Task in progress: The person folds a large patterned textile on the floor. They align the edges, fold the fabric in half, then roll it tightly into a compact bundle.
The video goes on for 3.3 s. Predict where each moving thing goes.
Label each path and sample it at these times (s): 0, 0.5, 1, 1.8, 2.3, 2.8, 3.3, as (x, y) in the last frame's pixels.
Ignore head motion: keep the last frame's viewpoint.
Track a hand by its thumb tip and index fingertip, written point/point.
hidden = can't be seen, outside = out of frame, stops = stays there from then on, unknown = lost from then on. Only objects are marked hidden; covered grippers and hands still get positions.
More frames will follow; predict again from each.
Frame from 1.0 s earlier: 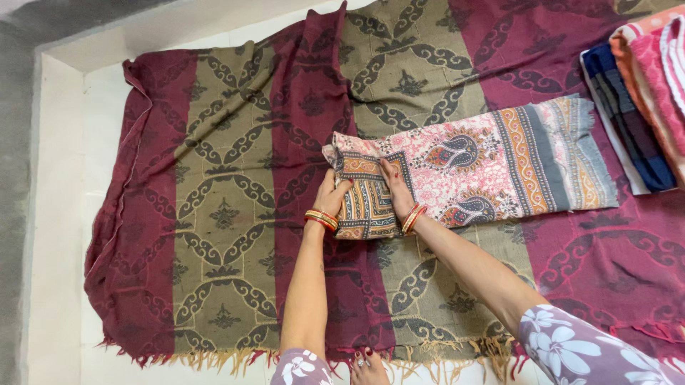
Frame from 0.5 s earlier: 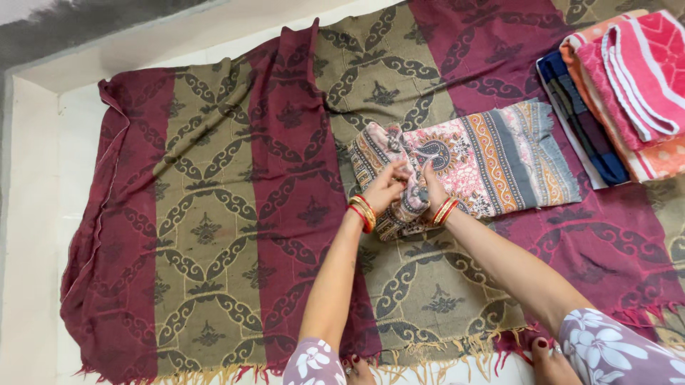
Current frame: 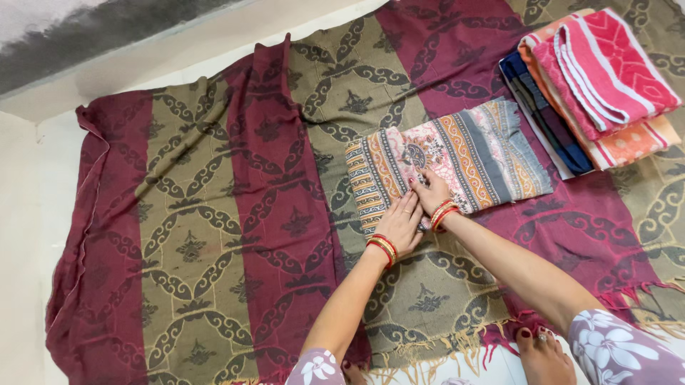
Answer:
left hand: (423, 233)/(418, 201) (403, 191)/(410, 195) (404, 181)/(411, 208) (403, 185)/(415, 214) stops
right hand: (413, 186)/(419, 173) (432, 177)/(429, 179) (527, 356)/(527, 337) (526, 354)/(530, 340) (528, 356)/(530, 341) (529, 357)/(530, 342) (526, 353)/(531, 334)

